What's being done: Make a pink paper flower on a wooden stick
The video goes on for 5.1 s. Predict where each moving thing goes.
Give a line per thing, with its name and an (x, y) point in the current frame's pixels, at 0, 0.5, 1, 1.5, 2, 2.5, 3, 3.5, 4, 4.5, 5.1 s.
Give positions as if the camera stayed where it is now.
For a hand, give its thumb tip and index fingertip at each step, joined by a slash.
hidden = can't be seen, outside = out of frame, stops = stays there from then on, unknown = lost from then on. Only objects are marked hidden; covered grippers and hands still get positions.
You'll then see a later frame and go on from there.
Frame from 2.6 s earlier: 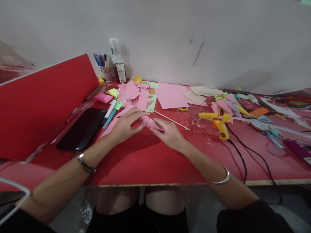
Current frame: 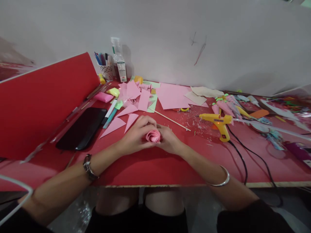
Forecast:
pink rolled paper flower: (153, 136) (148, 125) (148, 131) (149, 134) (149, 135) (148, 137) (148, 138) (147, 138) (147, 140) (148, 139) (148, 128)
left hand: (159, 140)/(156, 137) (148, 129)/(145, 127) (148, 134)/(148, 131) (149, 137)/(145, 130) (148, 138)/(146, 132) (148, 139)/(147, 132) (148, 140)/(147, 133) (150, 142)/(150, 138) (150, 143)/(152, 138) (151, 141)/(149, 135) (152, 134)/(143, 137)
right hand: (144, 142)/(145, 139) (159, 128)/(150, 119) (152, 130)/(150, 130) (151, 135)/(149, 133) (148, 137)/(148, 135) (150, 136)/(148, 135) (149, 137)/(149, 136) (151, 137)/(150, 137) (150, 140)/(149, 140) (150, 137)/(150, 138) (154, 127)/(152, 119)

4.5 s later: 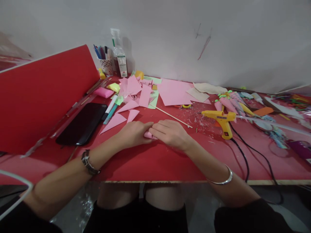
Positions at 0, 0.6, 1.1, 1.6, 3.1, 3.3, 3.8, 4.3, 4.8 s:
pink rolled paper flower: (149, 135) (149, 125) (148, 131) (145, 136) (158, 115) (158, 115) (160, 111) (157, 120) (159, 124)
left hand: (152, 138)/(150, 132) (153, 130)/(144, 133) (149, 133)/(145, 131) (151, 135)/(152, 132) (155, 133)/(150, 141) (155, 132)/(150, 141) (151, 122)/(146, 134) (130, 105)/(126, 103) (120, 98)/(116, 99)
right hand: (151, 133)/(151, 135) (155, 124)/(153, 115) (149, 138)/(146, 128) (143, 141)/(139, 132) (151, 124)/(150, 128) (152, 123)/(151, 128) (155, 119)/(156, 126) (155, 126)/(168, 135) (159, 115)/(169, 129)

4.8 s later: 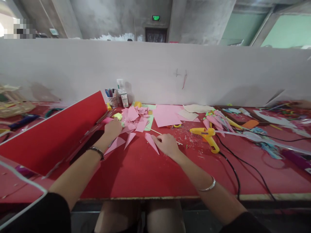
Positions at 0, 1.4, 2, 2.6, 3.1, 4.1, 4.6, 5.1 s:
clear bag of green clay: hidden (142, 135) (140, 139) (141, 145) (141, 145) (130, 136) (129, 133) (122, 135)
left hand: (121, 124)/(119, 125) (141, 136)/(143, 134) (140, 133)/(140, 140) (142, 136)/(141, 143) (143, 134)/(138, 142) (127, 129)/(126, 132) (135, 132)/(134, 130) (146, 142)/(146, 142)
right hand: (150, 135)/(160, 147) (150, 137)/(150, 131) (147, 144)/(142, 139) (142, 154)/(136, 151) (144, 153)/(140, 152) (155, 131)/(155, 134) (155, 133)/(154, 132) (152, 134)/(151, 137)

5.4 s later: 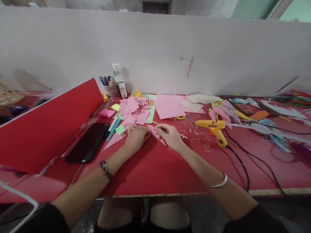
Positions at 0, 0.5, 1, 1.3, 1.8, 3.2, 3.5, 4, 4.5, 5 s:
small green clay ball: (158, 126) (158, 126) (152, 130) (149, 132) (158, 129) hidden (163, 128) hidden hidden hidden
left hand: (149, 134)/(148, 138) (150, 130)/(150, 133) (150, 132)/(150, 132) (148, 132)/(150, 130) (151, 134)/(155, 134) (149, 134)/(150, 140) (149, 134)/(150, 140) (149, 135)/(151, 140) (129, 111)/(147, 99) (139, 119)/(166, 107)
right hand: (155, 129)/(155, 132) (155, 130)/(153, 125) (150, 132)/(145, 130) (149, 135)/(147, 132) (157, 126)/(155, 127) (160, 123)/(165, 131) (161, 127)/(156, 126) (159, 127)/(155, 132) (121, 156)/(119, 121) (137, 172)/(137, 132)

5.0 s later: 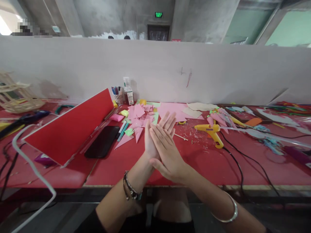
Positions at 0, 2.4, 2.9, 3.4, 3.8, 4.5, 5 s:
left hand: (150, 120)/(170, 112) (151, 128)/(153, 119) unknown
right hand: (149, 159)/(148, 130) (133, 161)/(133, 125) (131, 175)/(134, 131) (138, 160)/(141, 127) (136, 158)/(138, 127) (141, 141)/(145, 115) (145, 146)/(147, 119)

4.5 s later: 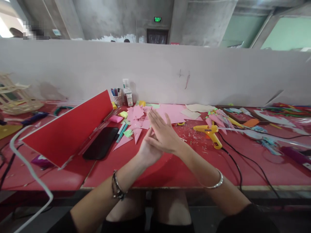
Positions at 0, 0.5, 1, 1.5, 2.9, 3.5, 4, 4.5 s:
pink rolled paper flower: hidden hidden hidden hidden (157, 127) (153, 134) (148, 135) (155, 137)
small green clay ball: hidden (156, 137) (153, 138) (151, 136) hidden hidden (156, 135) (161, 126)
left hand: (153, 128)/(161, 122) (145, 123)/(158, 119) (142, 123)/(157, 118) (134, 116)/(150, 113) (150, 126)/(150, 127) (152, 126)/(151, 130) (152, 129)/(151, 131) (159, 142)/(159, 134)
right hand: (140, 142)/(144, 116) (144, 146)/(146, 119) (146, 148)/(145, 126) (149, 145)/(144, 128) (158, 130)/(159, 134) (157, 130)/(155, 135) (155, 136)/(156, 134) (162, 128)/(160, 124)

